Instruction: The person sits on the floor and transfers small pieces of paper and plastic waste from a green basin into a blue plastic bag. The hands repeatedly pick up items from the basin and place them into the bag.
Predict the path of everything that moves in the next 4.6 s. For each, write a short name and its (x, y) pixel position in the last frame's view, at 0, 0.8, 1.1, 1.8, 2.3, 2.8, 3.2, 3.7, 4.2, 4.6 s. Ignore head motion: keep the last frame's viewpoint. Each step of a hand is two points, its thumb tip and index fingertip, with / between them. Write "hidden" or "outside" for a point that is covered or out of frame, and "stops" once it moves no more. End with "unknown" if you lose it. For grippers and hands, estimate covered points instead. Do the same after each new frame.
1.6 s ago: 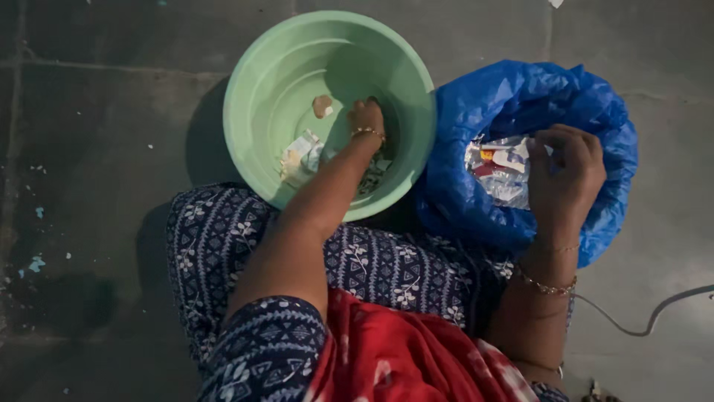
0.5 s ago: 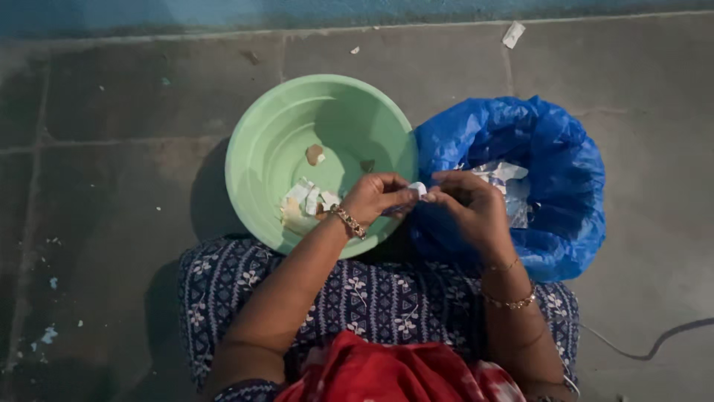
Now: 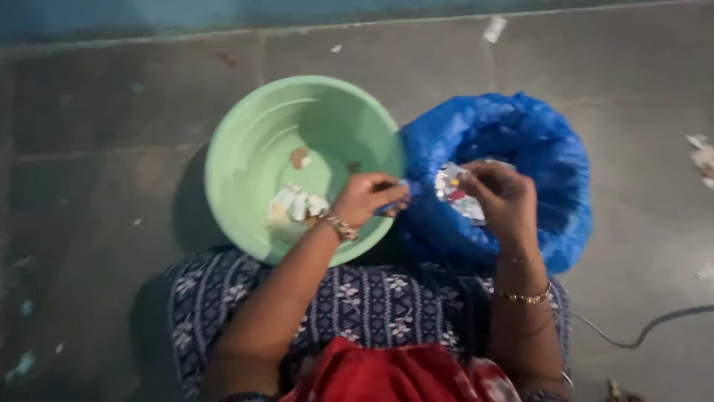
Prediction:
blue plastic strip: (397, 198) (428, 193) (430, 191) (507, 180) (489, 184) (470, 188) hidden hidden hidden hidden
clear bubble wrap piece: hidden hidden hidden hidden hidden (361, 155) (406, 179) (408, 185) (410, 198) (412, 206)
left hand: (401, 190)/(405, 190) (418, 203)/(422, 191) (405, 191)/(408, 180) (338, 190)/(319, 159) (316, 211)/(306, 196) (356, 142)/(356, 139) (393, 165)/(395, 161) (407, 188)/(409, 188) (411, 196)/(416, 183) (415, 195)/(413, 192)
right hand: (466, 176)/(465, 167) (436, 202)/(439, 186) (458, 186)/(459, 181) (534, 156)/(537, 150) (540, 153)/(538, 146) (492, 162)/(494, 154) (417, 197)/(423, 172) (423, 212)/(429, 168) (425, 194)/(426, 190) (423, 200)/(424, 196)

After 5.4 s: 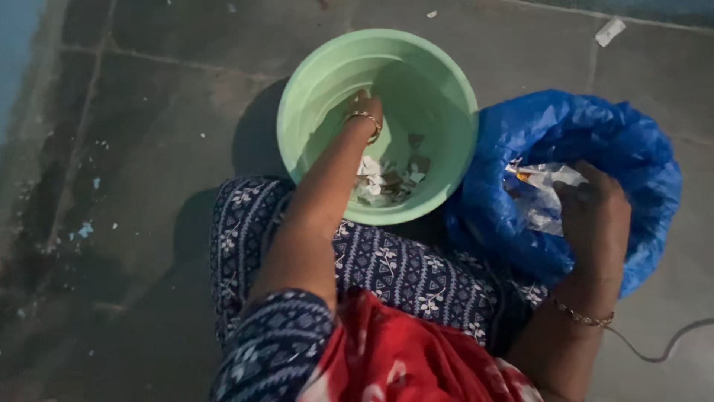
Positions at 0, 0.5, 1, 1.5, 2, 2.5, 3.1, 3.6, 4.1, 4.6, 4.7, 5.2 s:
brown cardboard piece: (385, 117) (391, 117) (469, 179) (480, 172) (517, 176) (556, 179) stops
tiny white paper bit: (373, 126) (373, 126) (373, 126) (373, 126) (430, 152) (491, 179) hidden hidden hidden hidden hidden hidden
crumpled white paper scrap: hidden hidden hidden hidden hidden hidden hidden hidden (439, 161) (462, 184) (462, 192) hidden
translucent white plastic piece: hidden hidden hidden hidden hidden hidden hidden hidden (446, 178) (451, 206) (452, 205) (437, 170)
left hand: (374, 122)/(374, 102) (395, 116)/(391, 110) (453, 175)/(458, 169) (454, 175)/(460, 155) (366, 121)/(364, 122) (456, 170)/(469, 147) (384, 181)/(385, 156) (390, 170)/(389, 165) (439, 172)/(439, 163) (454, 189)/(460, 184) (454, 192)/(462, 188) (447, 175)/(454, 166)
right hand: (559, 188)/(577, 171) (546, 181)/(564, 166) (475, 192)/(489, 174) (501, 177)/(495, 173) (560, 177)/(567, 170) (492, 179)/(496, 167) (559, 183)/(574, 160) (529, 179)/(539, 167) (487, 182)/(494, 172) (473, 195)/(479, 180) (472, 196)/(477, 181) (495, 222)/(496, 213)

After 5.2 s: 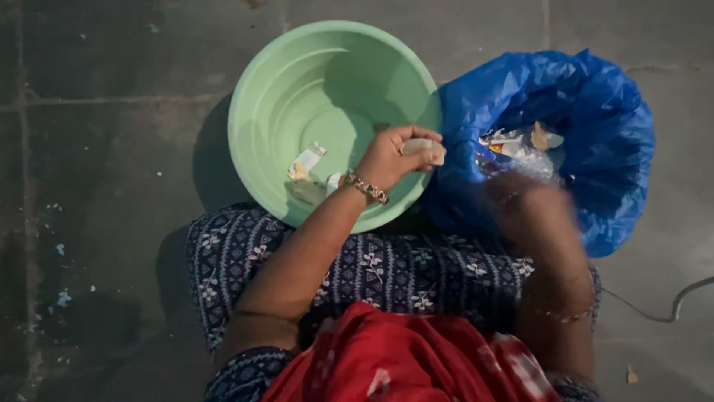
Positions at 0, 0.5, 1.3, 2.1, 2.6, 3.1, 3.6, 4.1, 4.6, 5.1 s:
translucent white plastic piece: (422, 150) (407, 125) (457, 167) (530, 143) (539, 137) stops
handful of paper and cardboard scraps: (383, 171) (383, 171) (383, 171) (383, 171) (383, 171) (383, 171) (383, 171) (393, 166) (390, 148) (409, 147)
left hand: (433, 152)/(439, 141) (413, 126)/(413, 115) (439, 160)/(447, 148) (376, 173)/(367, 168) (430, 156)/(435, 151) (446, 156)/(449, 145) (383, 168)/(387, 151) (386, 170)/(390, 160) (390, 136)/(397, 123) (422, 137)/(427, 134)
right hand: (492, 190)/(492, 181) (387, 211)/(386, 195) (475, 172)/(488, 150) (531, 147)/(536, 136) (475, 170)/(479, 145) (442, 181)/(453, 156) (467, 161)/(477, 148) (480, 151)/(491, 140) (487, 148)/(497, 138) (472, 154)/(475, 143)

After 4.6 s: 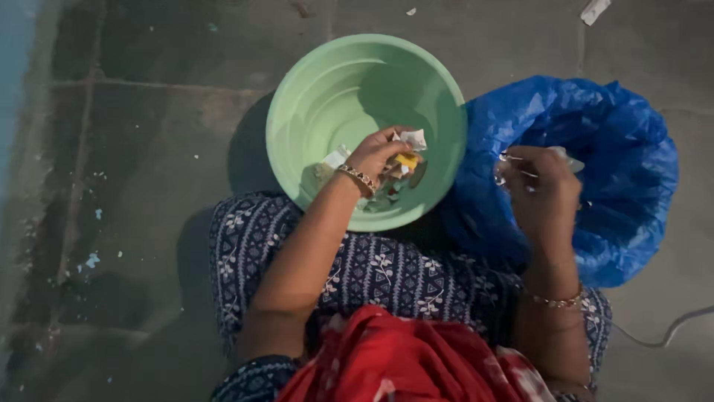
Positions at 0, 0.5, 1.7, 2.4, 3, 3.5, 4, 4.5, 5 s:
handful of paper and cardboard scraps: (406, 154) (424, 154) (435, 168) (427, 159) (415, 147) (420, 150) (410, 148) (440, 179) (438, 173)
long red and white wrapper strip: hidden (414, 180) (423, 190) (438, 188) (429, 179) (434, 182) (509, 158) (558, 149) (558, 149)
left hand: (407, 144)/(414, 133) (438, 148)/(443, 145) (448, 164)/(450, 165) (450, 152)/(442, 153) (442, 147)/(435, 147) (449, 150)/(441, 150) (439, 150)/(431, 148) (460, 192)/(466, 184) (452, 184)/(456, 175)
right hand: (502, 163)/(513, 154) (486, 168)/(490, 157) (473, 176)/(475, 168) (463, 186)/(474, 170) (574, 163)/(580, 150) (443, 197)/(442, 184) (540, 160)/(543, 158) (525, 171)/(530, 157) (501, 168)/(503, 168)

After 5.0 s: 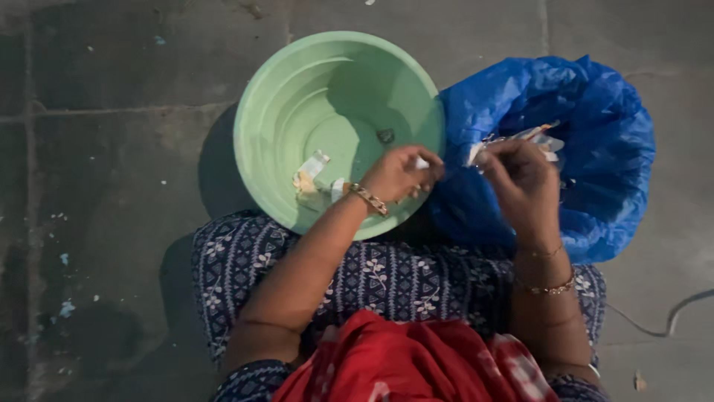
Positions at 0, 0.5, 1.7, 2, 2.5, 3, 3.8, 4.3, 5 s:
handful of paper and cardboard scraps: (421, 165) (411, 159) (421, 166) (417, 168) (415, 171) (433, 184) (424, 177) hidden hidden
thin white wrapper strip: hidden hidden hidden hidden hidden hidden (452, 166) (493, 154) hidden
left hand: (436, 174)/(439, 164) (415, 151)/(424, 144) (429, 165)/(433, 145) (429, 169)/(434, 148) (420, 164)/(432, 143) (434, 181)/(447, 146) (437, 179)/(443, 145) (429, 168)/(434, 169) (435, 198)/(451, 142)
right hand: (483, 155)/(485, 153) (529, 141)/(533, 129) (470, 167)/(470, 156) (464, 174)/(462, 169) (539, 145)/(536, 138) (455, 175)/(455, 164) (471, 168)/(476, 169) (517, 152)/(524, 151) (436, 187)/(440, 176)

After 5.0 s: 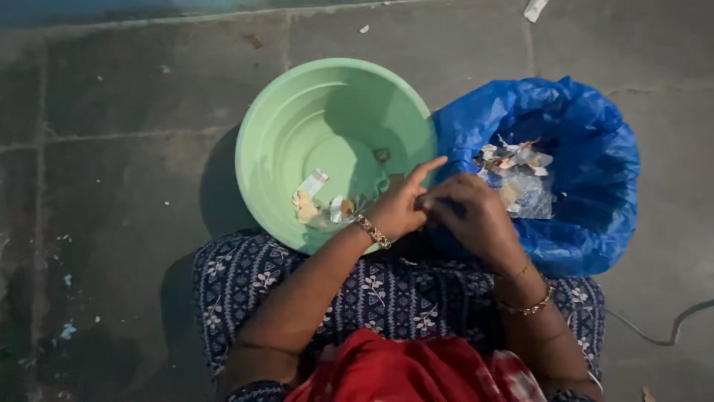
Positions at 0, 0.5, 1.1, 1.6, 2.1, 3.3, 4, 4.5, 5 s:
handful of paper and cardboard scraps: hidden hidden (410, 188) (434, 184) (427, 177) (422, 199) (417, 188) (425, 197) (436, 185)
curled white paper strip: hidden hidden hidden hidden (433, 175) (452, 193) (516, 151) stops
left hand: (431, 214)/(444, 160) (423, 178)/(430, 179) (398, 143)/(422, 155) (430, 181)/(437, 175) (422, 177)/(427, 170) (432, 186)/(444, 180) (419, 163)/(432, 162) (402, 150)/(446, 165) (432, 187)/(439, 182)
right hand: (430, 204)/(433, 192) (503, 165)/(512, 160) (425, 214)/(423, 188) (447, 186)/(458, 168) (514, 162)/(515, 153) (460, 190)/(470, 174) (538, 161)/(541, 152) (439, 200)/(440, 188) (459, 183)/(456, 172)

